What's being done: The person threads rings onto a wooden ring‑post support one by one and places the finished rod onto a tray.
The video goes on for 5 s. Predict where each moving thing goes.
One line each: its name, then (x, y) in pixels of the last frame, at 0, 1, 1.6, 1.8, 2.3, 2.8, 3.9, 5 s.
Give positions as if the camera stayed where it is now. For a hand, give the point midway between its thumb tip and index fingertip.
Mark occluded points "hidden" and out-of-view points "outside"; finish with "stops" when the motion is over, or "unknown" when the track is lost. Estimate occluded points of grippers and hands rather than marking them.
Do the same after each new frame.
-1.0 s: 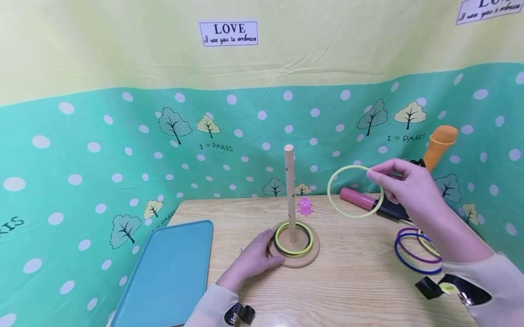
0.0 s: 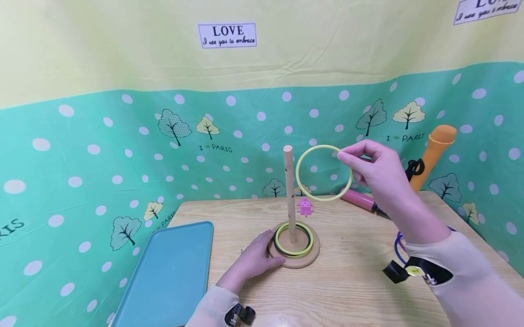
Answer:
yellow-green plastic ring: (324, 173) (297, 164) (294, 171) (293, 174) (293, 181) (295, 192) (295, 215) (295, 229)
right hand: (339, 154) (311, 149) (306, 156) (307, 158) (306, 167) (306, 177) (305, 202) (303, 217)

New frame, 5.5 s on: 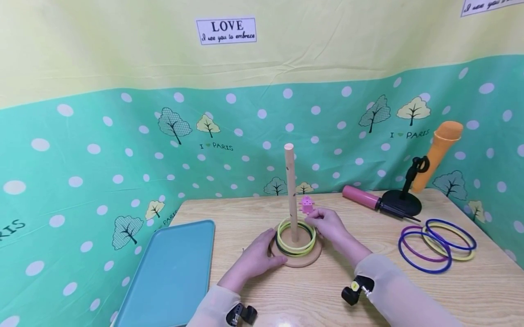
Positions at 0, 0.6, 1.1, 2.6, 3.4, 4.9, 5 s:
right hand: (304, 222) (304, 224) (304, 225) (316, 218) (346, 214) (427, 230) (430, 231)

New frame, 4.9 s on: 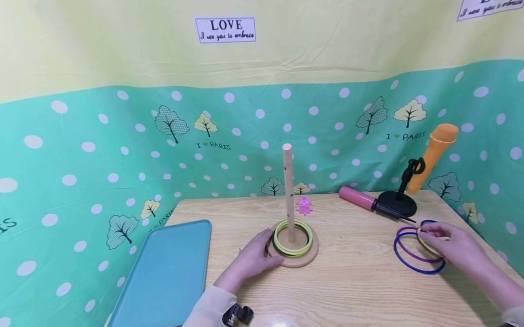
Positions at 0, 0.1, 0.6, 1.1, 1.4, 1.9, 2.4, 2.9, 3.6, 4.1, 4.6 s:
blue plastic ring: (420, 253) (420, 253) (420, 252) (419, 253) (418, 255) (420, 256) (417, 249) (410, 239) (398, 225) (391, 215) (382, 206)
right hand: (422, 231) (425, 232) (433, 235) (434, 242) (433, 245) (434, 242) (431, 236) (423, 225) (413, 211) (404, 201) (397, 191)

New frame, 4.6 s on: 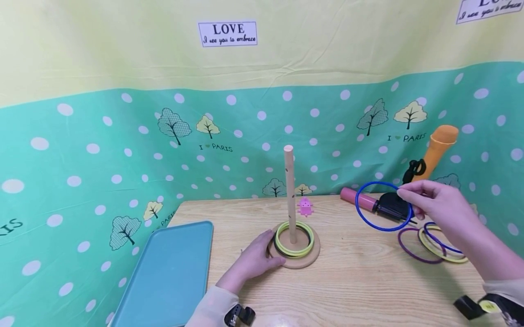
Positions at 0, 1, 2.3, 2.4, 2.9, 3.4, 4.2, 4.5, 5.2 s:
blue plastic ring: (383, 206) (354, 185) (308, 163) (305, 163) (297, 167) (295, 177) (296, 197) (296, 202) (296, 214)
right hand: (398, 192) (370, 170) (324, 147) (320, 147) (311, 153) (309, 164) (309, 186) (309, 190) (307, 202)

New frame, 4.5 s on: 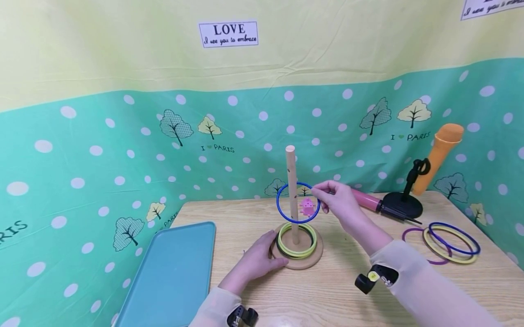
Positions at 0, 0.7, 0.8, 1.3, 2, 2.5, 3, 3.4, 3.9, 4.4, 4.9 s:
blue plastic ring: (298, 203) (298, 214) (298, 216) (300, 222) (299, 234) (298, 236) stops
right hand: (311, 190) (309, 202) (309, 203) (309, 211) (308, 222) (308, 225) (308, 226) (307, 227) (308, 226) (315, 222) (330, 219)

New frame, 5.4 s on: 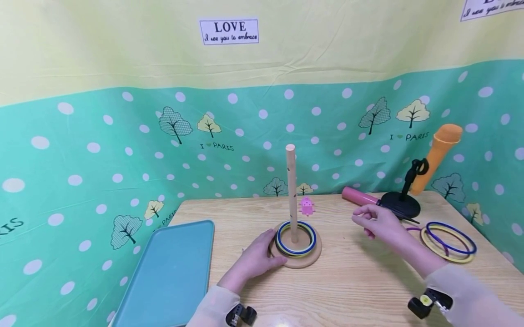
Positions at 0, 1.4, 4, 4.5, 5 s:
right hand: (352, 218) (427, 224) unknown

